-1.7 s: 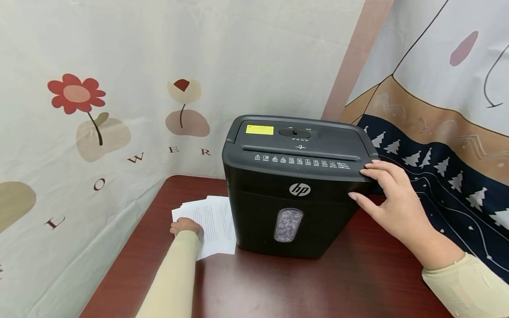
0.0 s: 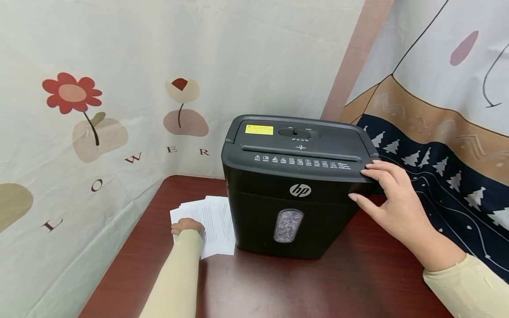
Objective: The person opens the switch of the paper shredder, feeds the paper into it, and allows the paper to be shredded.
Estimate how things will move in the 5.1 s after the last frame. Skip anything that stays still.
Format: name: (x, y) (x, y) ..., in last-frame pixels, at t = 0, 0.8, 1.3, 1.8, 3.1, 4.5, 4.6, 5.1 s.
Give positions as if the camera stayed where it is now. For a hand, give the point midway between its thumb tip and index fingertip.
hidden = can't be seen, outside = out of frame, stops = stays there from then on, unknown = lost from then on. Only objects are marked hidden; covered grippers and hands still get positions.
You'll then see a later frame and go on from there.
printed white paper sheet: (208, 229) (207, 229) (207, 229) (205, 230) (208, 228) (189, 201) (186, 198) (177, 182)
left hand: (183, 230) (183, 232) (180, 232) (176, 231) (176, 231) (156, 201) (154, 198) (141, 182)

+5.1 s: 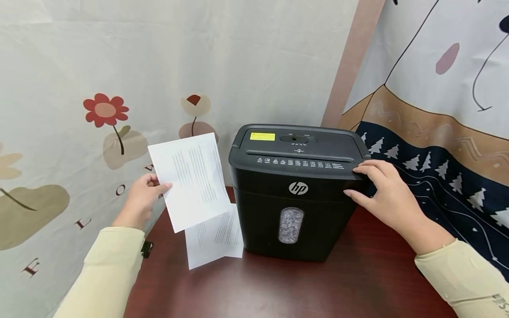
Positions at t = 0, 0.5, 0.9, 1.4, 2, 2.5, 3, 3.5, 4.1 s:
printed white paper sheet: (190, 183) (180, 173) (180, 169) (199, 157) (236, 146) (276, 144) (296, 140) (302, 128) (310, 105)
left hand: (160, 183) (146, 171) (145, 166) (163, 155) (199, 142) (235, 140) (254, 134) (259, 121) (267, 107)
right hand: (346, 184) (346, 184) (346, 182) (348, 173) (341, 153) (331, 142) (326, 138) (335, 130) (343, 114)

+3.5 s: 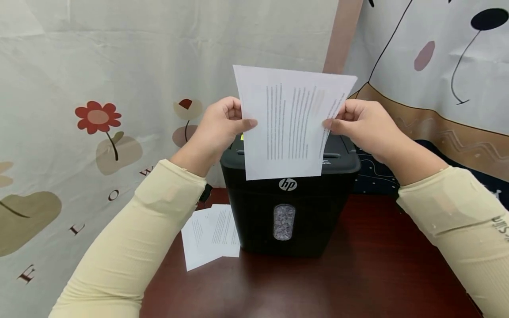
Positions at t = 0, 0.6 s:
printed white paper sheet: (289, 124) (295, 102)
left hand: (247, 119) (255, 106)
right hand: (319, 125) (326, 110)

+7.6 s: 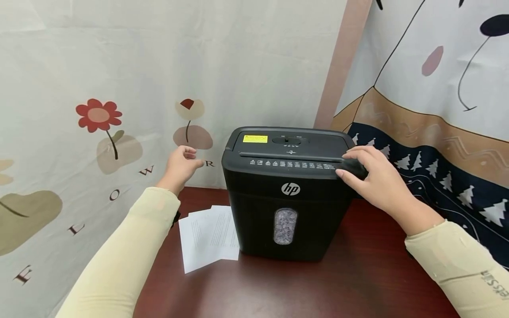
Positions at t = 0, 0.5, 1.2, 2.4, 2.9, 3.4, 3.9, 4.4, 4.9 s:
left hand: (191, 157) (189, 169) (190, 185) (201, 212) (203, 217) (206, 219) (208, 224) (205, 229) (205, 229)
right hand: (334, 166) (335, 176) stops

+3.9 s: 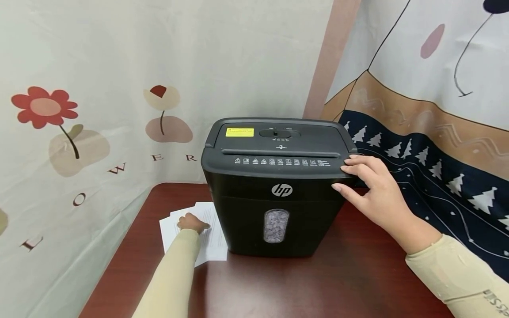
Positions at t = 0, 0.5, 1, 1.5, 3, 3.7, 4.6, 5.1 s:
printed white paper sheet: (211, 231) (211, 231) (211, 231) (211, 231) (211, 231) (209, 229) (199, 229) (190, 232)
left hand: (191, 224) (188, 229) (188, 230) (188, 230) (187, 229) (183, 226) (176, 224) (166, 228)

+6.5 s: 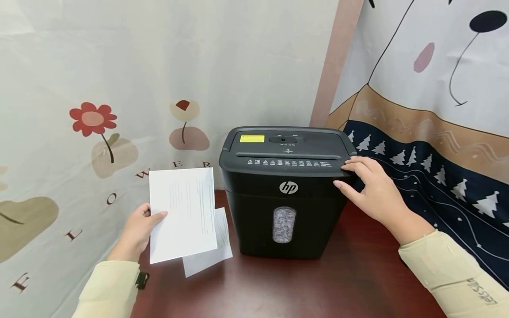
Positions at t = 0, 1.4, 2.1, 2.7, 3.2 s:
printed white paper sheet: (183, 214) (193, 180) (242, 160) (265, 147) (274, 136)
left hand: (156, 210) (161, 174) (209, 155) (230, 145) (239, 133)
right hand: (334, 178) (330, 164) (311, 151) (296, 148) (304, 140)

